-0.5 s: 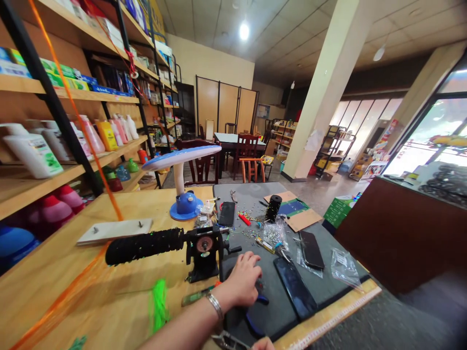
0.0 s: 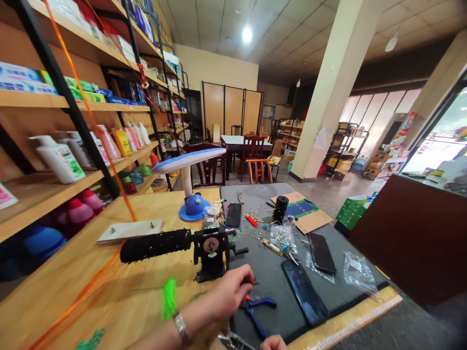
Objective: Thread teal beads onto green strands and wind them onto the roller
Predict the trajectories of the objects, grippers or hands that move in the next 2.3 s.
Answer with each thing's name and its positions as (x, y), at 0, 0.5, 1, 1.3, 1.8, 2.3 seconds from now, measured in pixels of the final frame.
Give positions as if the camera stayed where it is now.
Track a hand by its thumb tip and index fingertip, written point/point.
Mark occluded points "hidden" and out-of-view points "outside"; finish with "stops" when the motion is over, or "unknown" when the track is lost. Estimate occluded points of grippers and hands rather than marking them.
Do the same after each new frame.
left hand: (250, 288)/(252, 292) outside outside outside outside outside

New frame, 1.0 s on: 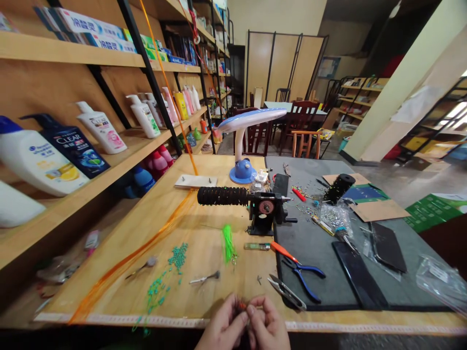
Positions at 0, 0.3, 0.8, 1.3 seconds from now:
right hand: (250, 305)/(248, 310) (250, 303)/(247, 312) (249, 305)/(247, 314) (247, 308)/(245, 319)

